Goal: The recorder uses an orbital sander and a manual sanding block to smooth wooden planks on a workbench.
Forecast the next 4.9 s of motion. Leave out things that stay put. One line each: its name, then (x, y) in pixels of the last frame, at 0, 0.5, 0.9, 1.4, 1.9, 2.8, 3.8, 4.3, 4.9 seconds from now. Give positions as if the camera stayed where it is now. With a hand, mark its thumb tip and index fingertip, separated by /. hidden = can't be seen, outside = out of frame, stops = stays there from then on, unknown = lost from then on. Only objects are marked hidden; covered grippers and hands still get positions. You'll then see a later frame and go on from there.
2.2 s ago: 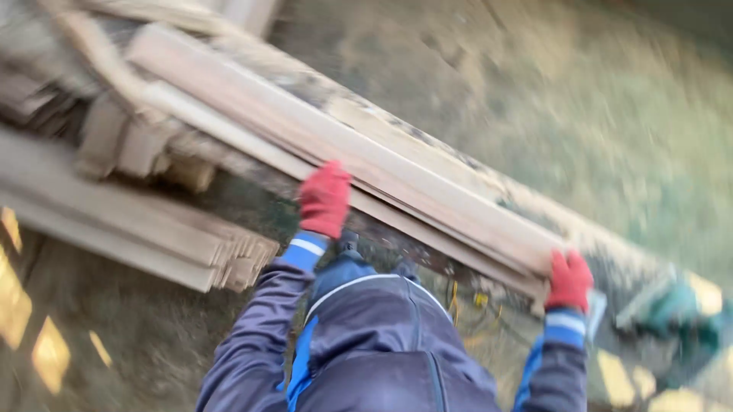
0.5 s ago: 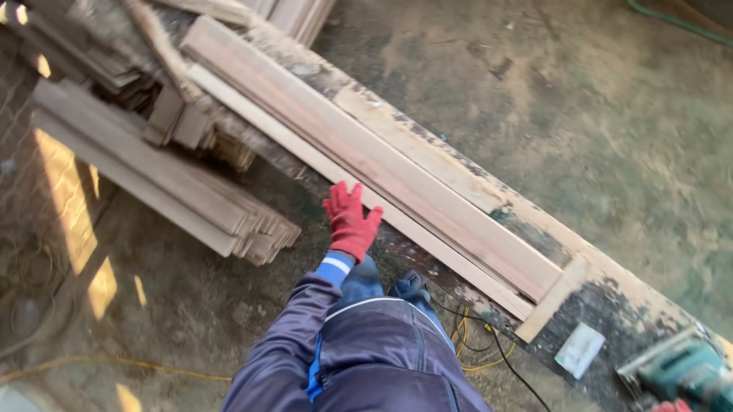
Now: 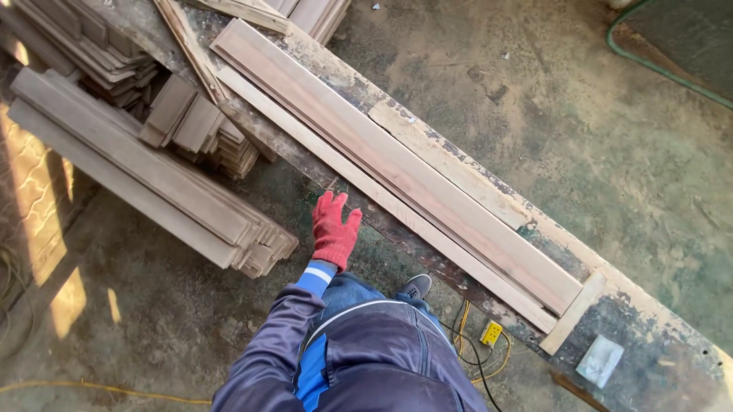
teal orbital sander: hidden (517, 279) (355, 160) (332, 138) (301, 119) (194, 67) (285, 82) (360, 132) (414, 173)
left hand: (361, 213)/(346, 195) (348, 256)/(362, 250) (340, 175)/(352, 190) (337, 139)/(353, 141) (305, 122)/(324, 126) (187, 57)/(218, 72) (289, 116)/(299, 118) (359, 167)/(367, 175) (410, 210)/(409, 208)

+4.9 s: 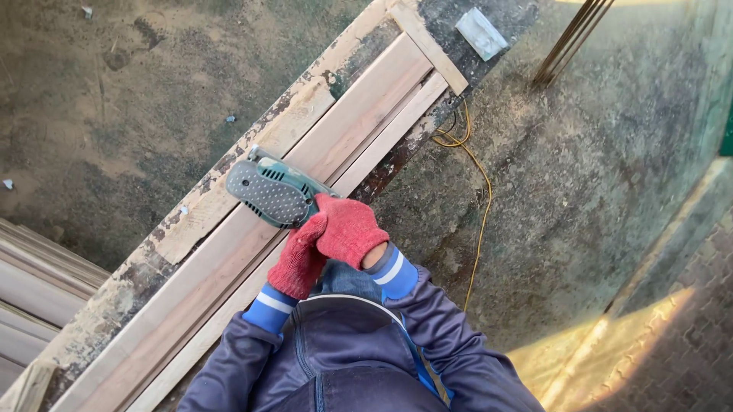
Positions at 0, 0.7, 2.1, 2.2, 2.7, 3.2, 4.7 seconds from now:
teal orbital sander: (278, 192) (191, 285) outside outside outside outside (107, 397)
left hand: (329, 211)/(322, 206) (244, 274)/(254, 261) outside outside outside (93, 393)/(109, 366) (140, 379)/(166, 340)
right hand: (313, 214)/(318, 209) (228, 295)/(237, 284) outside outside outside outside outside/(149, 387)

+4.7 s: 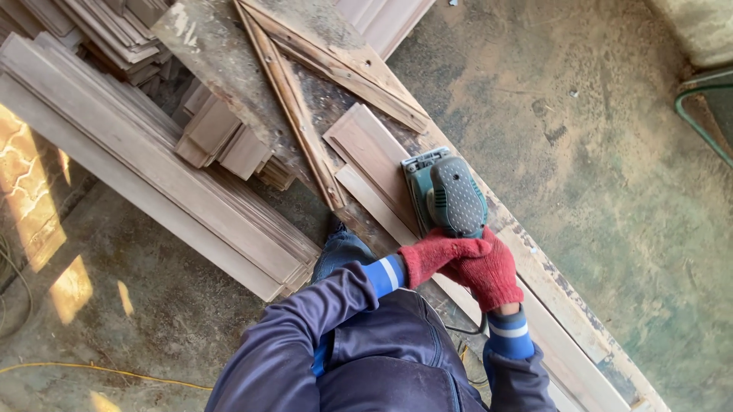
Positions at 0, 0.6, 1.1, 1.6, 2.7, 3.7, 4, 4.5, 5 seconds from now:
teal orbital sander: (447, 197) (357, 130) (374, 137) (455, 203) (515, 268) (363, 135) (342, 127) (390, 156) (500, 246)
left hand: (489, 248)/(476, 235) (409, 174)/(411, 166) (420, 187)/(423, 180) (493, 259)/(485, 247) (543, 331)/(533, 324) (410, 182)/(414, 173) (400, 175)/(403, 168) (438, 207)/(437, 196) (529, 312)/(519, 302)
right hand: (460, 241)/(463, 240) (381, 169)/(381, 174) (384, 178)/(392, 181) (465, 248)/(467, 249) (505, 324)/(515, 313) (371, 176)/(386, 177) (344, 162)/(362, 164) (401, 192)/(411, 200) (492, 301)/(502, 291)

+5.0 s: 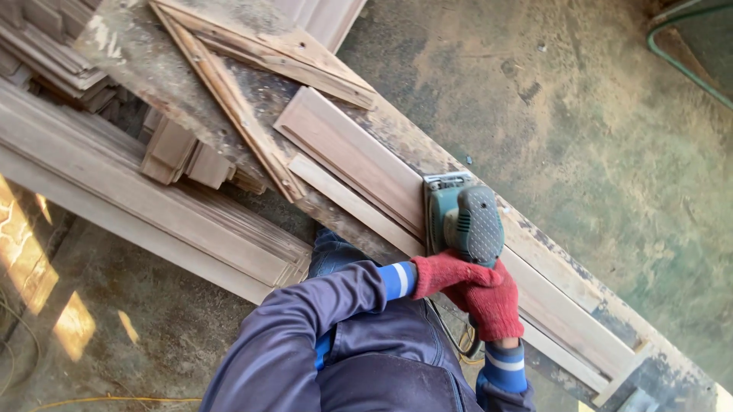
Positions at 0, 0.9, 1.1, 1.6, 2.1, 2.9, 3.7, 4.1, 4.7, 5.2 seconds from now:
teal orbital sander: (464, 220) (467, 234) (425, 207) (321, 152) (276, 135) (428, 201) (526, 265) (460, 223) (327, 141) (339, 153)
left hand: (498, 281)/(491, 272) (498, 293)/(496, 291) (467, 260)/(460, 251) (375, 188)/(379, 177) (339, 173)/(351, 168) (462, 262)/(464, 253) (468, 269)/(460, 274) (266, 132)/(258, 115) (268, 136)/(264, 133) (269, 134)/(265, 132)
right hand: (464, 276)/(474, 265) (471, 291)/(479, 277) (435, 259)/(446, 252) (331, 187)/(349, 188) (281, 174)/(304, 171) (433, 254)/(445, 253) (511, 310)/(522, 313) (463, 276)/(478, 267) (334, 188)/(361, 172) (338, 198)/(368, 186)

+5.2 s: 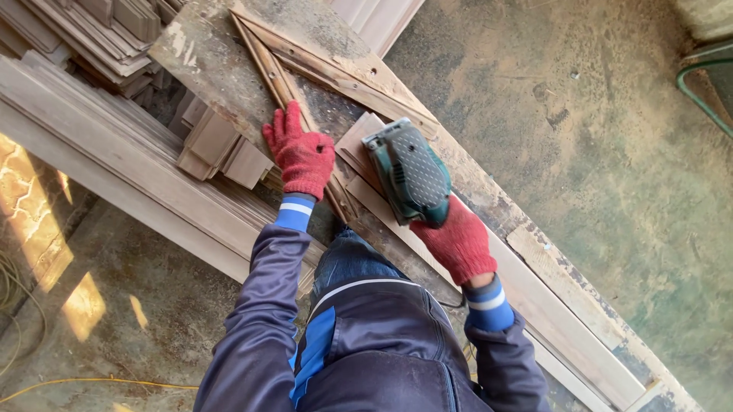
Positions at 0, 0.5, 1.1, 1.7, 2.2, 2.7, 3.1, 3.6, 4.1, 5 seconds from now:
wide pale wooden plank: (483, 263) (483, 263) (504, 269) (505, 262) (505, 258) (514, 263) (510, 261) (512, 263) (507, 256) (511, 262)
teal orbital sander: (409, 174) (532, 275) (615, 360) (603, 357) (564, 295) (519, 267) (584, 319) (631, 366) (574, 294) (529, 282)
left hand: (330, 143)/(327, 139) (319, 131)/(309, 122) (506, 223)/(512, 189) (498, 215)/(510, 181) (471, 183)/(460, 149) (469, 181)/(464, 150) (465, 181)/(461, 150) (466, 177)/(467, 147) (464, 176)/(461, 145) (453, 171)/(448, 141)
right hand: (405, 220)/(431, 209) (512, 310)/(531, 317) (595, 393)/(600, 399) (596, 403)/(602, 403) (580, 344)/(591, 333) (534, 313)/(543, 295) (590, 369)/(601, 366) (624, 410)/outside (577, 345)/(591, 339) (539, 332)/(550, 321)

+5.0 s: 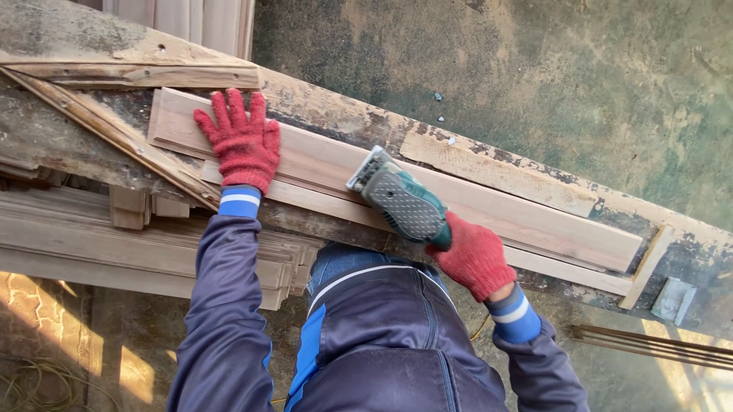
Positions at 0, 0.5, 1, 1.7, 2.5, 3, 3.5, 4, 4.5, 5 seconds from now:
wide pale wooden plank: (399, 185) (405, 184) (402, 186) (393, 182) (392, 176) (427, 185) (434, 184) (428, 192) (420, 185) (426, 187)
teal orbital sander: (401, 200) (538, 238) (590, 254) (415, 183) (380, 183) (538, 221) (528, 215) (630, 237) (603, 234) (504, 216)
left hand: (277, 125)/(259, 97) (272, 122)/(252, 94) (269, 121)/(252, 89) (223, 123)/(188, 96) (198, 119)/(165, 90) (258, 109)/(250, 64) (444, 155)/(427, 126) (442, 156)/(425, 128) (440, 154)/(425, 125) (437, 154)/(421, 121)
right hand: (425, 247)/(441, 230) (535, 284)/(559, 286) (586, 303)/(598, 302) (427, 237)/(452, 223) (408, 233)/(416, 201) (538, 272)/(557, 257) (546, 261)/(552, 240) (628, 280)/(644, 281) (598, 277)/(616, 277) (515, 263)/(530, 244)

